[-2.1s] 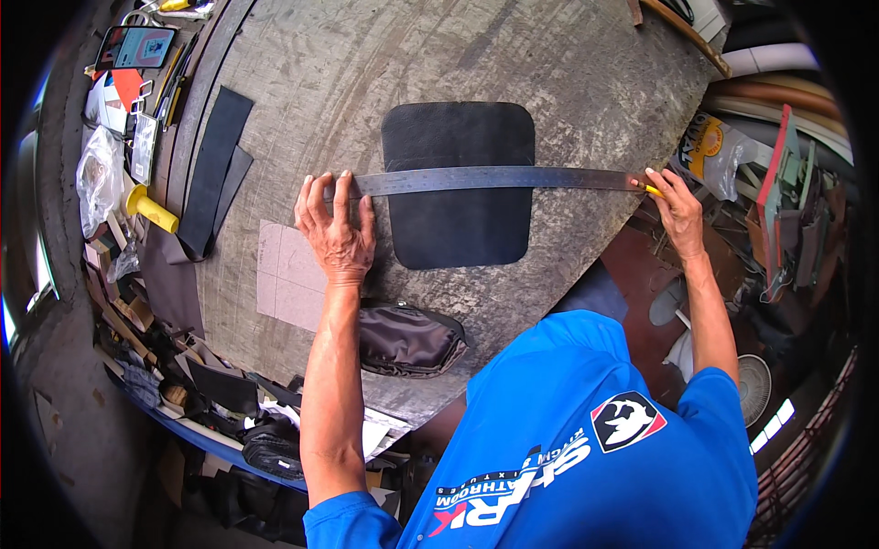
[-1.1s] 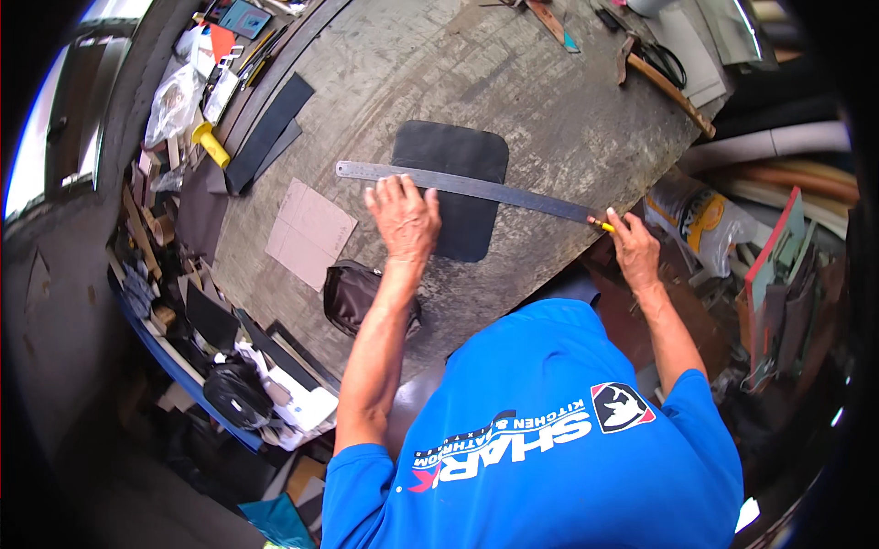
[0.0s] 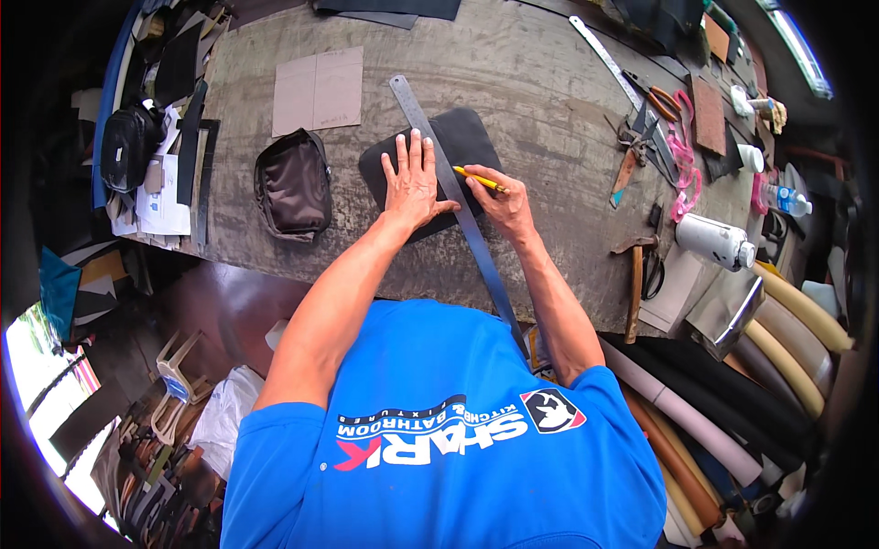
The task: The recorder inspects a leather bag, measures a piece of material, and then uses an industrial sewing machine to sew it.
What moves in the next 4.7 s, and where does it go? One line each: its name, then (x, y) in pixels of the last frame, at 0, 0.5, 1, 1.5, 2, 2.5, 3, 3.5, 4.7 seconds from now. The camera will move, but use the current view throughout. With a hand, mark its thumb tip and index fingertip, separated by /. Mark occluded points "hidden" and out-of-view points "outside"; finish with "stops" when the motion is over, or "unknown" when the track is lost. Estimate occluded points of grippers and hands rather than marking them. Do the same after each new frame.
long steel ruler: (463, 214) (458, 210) (451, 200) (460, 214) stops
yellow pencil: (481, 180) (498, 285) (490, 301) (494, 198) (479, 184) (475, 189) (496, 223) (461, 156) (488, 219)
right hand: (471, 181)/(469, 169) (499, 288)/(503, 271) (491, 296)/(500, 281) (488, 193)/(484, 194) (471, 185)/(471, 172) (468, 189)/(465, 173) (486, 226)/(487, 214) (458, 166)/(464, 159) (482, 228)/(484, 219)

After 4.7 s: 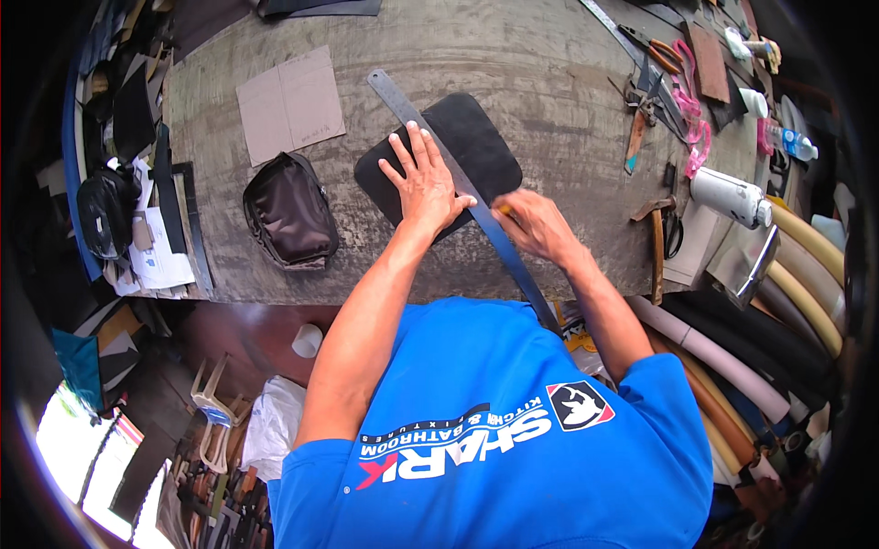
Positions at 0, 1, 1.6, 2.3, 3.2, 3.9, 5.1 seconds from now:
long steel ruler: (471, 200) (463, 188) (554, 131) (560, 148) stops
black rounded leather panel: (438, 167) (438, 167) (434, 183) (431, 203) (430, 203) (430, 202) (433, 211)
yellow pencil: (504, 207) (537, 303) (617, 241) (451, 224) (441, 229) (444, 226) (564, 240)
left hand: (475, 204)/(423, 131) (454, 185)/(418, 126) (386, 191)/(374, 192) (399, 229)/(396, 237) (397, 229)/(393, 237) (397, 227)/(394, 234) (420, 261)/(419, 267)
right hand: (499, 218)/(499, 208) (535, 312)/(552, 277) (600, 222)/(605, 216) (445, 210)/(448, 197) (439, 214)/(439, 201) (440, 212)/(440, 198) (485, 241)/(500, 225)

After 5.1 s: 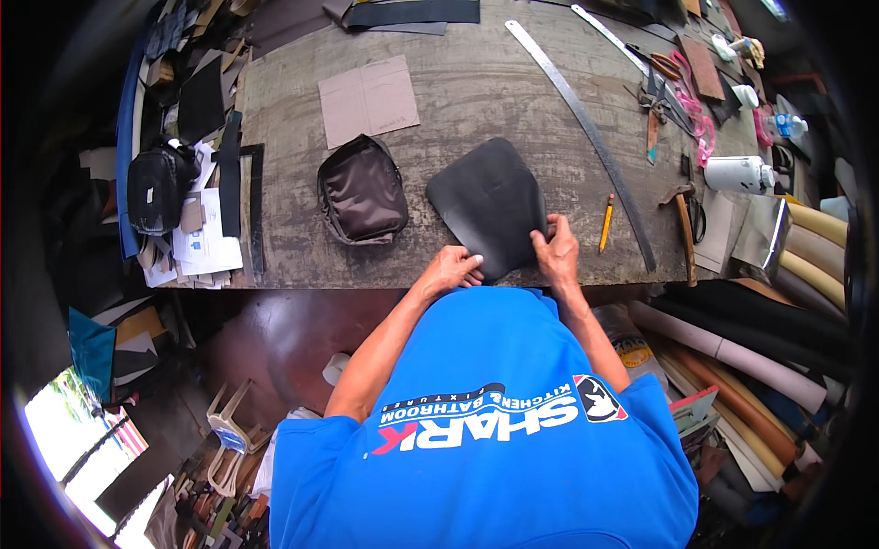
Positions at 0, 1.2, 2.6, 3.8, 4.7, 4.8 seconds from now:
black rounded leather panel: (489, 206) (511, 197) stops
dark zippered pouch with brown lining: (363, 191) (404, 202) (429, 247) (438, 268) stops
left hand: (477, 253)/(474, 262) (371, 220)/(368, 192) (413, 217)/(423, 203) (399, 275)/(407, 258) (403, 297)/(409, 284) (413, 292)/(417, 280)
right hand: (536, 232)/(549, 218) (473, 191)/(462, 190) (455, 222)/(453, 210) (481, 280)/(480, 269) (480, 307)/(478, 296) (480, 303)/(477, 288)

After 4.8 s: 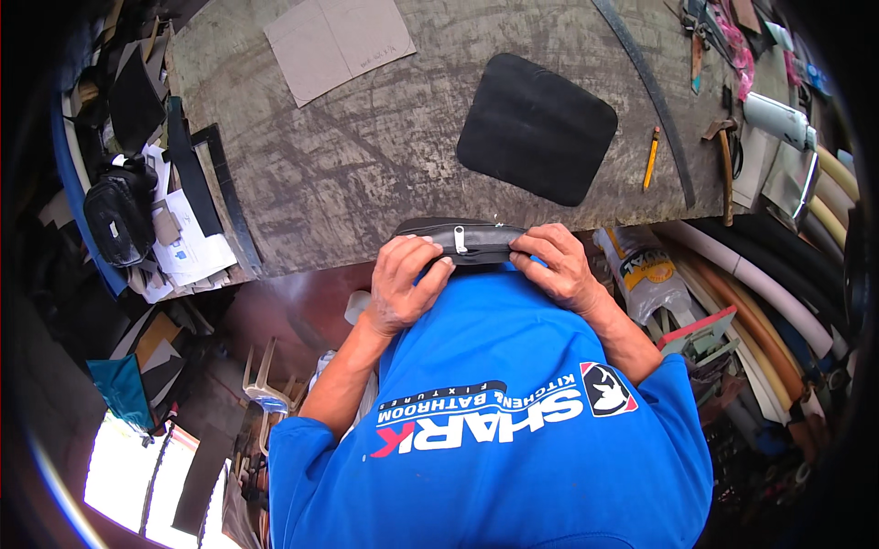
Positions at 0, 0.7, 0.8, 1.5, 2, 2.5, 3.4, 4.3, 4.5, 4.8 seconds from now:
dark zippered pouch with brown lining: (470, 244) (481, 207) (481, 204) (468, 181) (422, 126) (452, 100) (455, 95) (462, 110) (469, 114) (464, 106)
left hand: (445, 266)/(451, 260) (461, 208)/(467, 197) (463, 202)/(468, 190) (454, 129)/(451, 125) (493, 127)/(492, 123) (512, 118)/(516, 114) (511, 121)/(516, 114) (514, 64)/(521, 59) (536, 70)/(530, 66) (533, 59)/(524, 61)
right hand: (525, 270)/(521, 256) (516, 208)/(520, 200) (515, 202)/(520, 193) (494, 148)/(498, 138) (485, 165)/(489, 157) (494, 161)/(510, 142) (497, 156)/(515, 127) (516, 160)/(516, 126) stops

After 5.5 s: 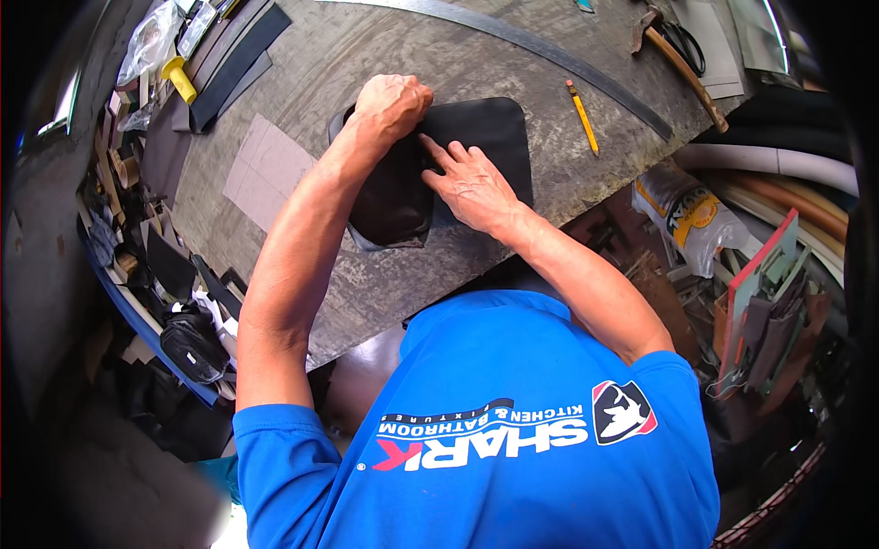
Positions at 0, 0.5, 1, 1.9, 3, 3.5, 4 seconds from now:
left hand: (422, 117)/(410, 108) (407, 112)/(392, 109) (425, 103)/(408, 103) (407, 110)/(406, 102) (421, 107)/(410, 97) (424, 106)/(412, 96) (420, 95)/(413, 95)
right hand: (445, 186)/(439, 180) (441, 186)/(438, 179) (442, 186)/(438, 180) (438, 184)/(439, 177) (443, 186)/(441, 178) (456, 181)/(449, 167) (471, 178)/(463, 163)

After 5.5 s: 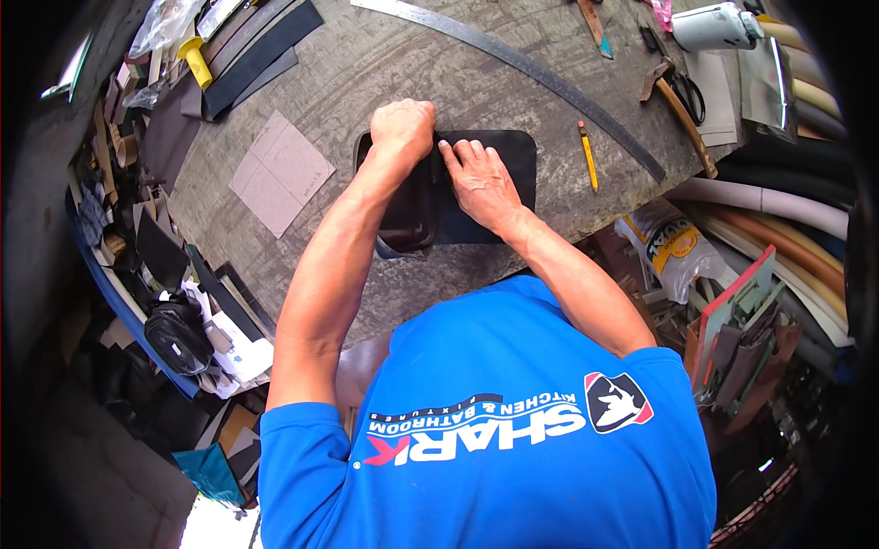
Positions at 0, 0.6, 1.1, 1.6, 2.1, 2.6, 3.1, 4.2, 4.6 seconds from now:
dark zippered pouch with brown lining: (402, 192) (400, 191) (399, 189) (392, 176) (390, 168) (396, 164) (409, 175) (400, 181) (400, 181)
left hand: (423, 133)/(418, 123) (423, 135)/(417, 124) (434, 124)/(427, 123) (445, 113)/(434, 114) (445, 122)/(438, 108) (440, 108)/(436, 105) (439, 106)/(435, 104) (438, 114)/(432, 112) (444, 121)/(435, 112)
right hand: (464, 173)/(450, 142) (458, 182)/(456, 161) (457, 183)/(457, 165) (460, 181)/(452, 159) (463, 191)/(453, 167) (431, 200)/(430, 187) (453, 206)/(451, 189) (453, 205)/(449, 191) (452, 141)/(465, 124)

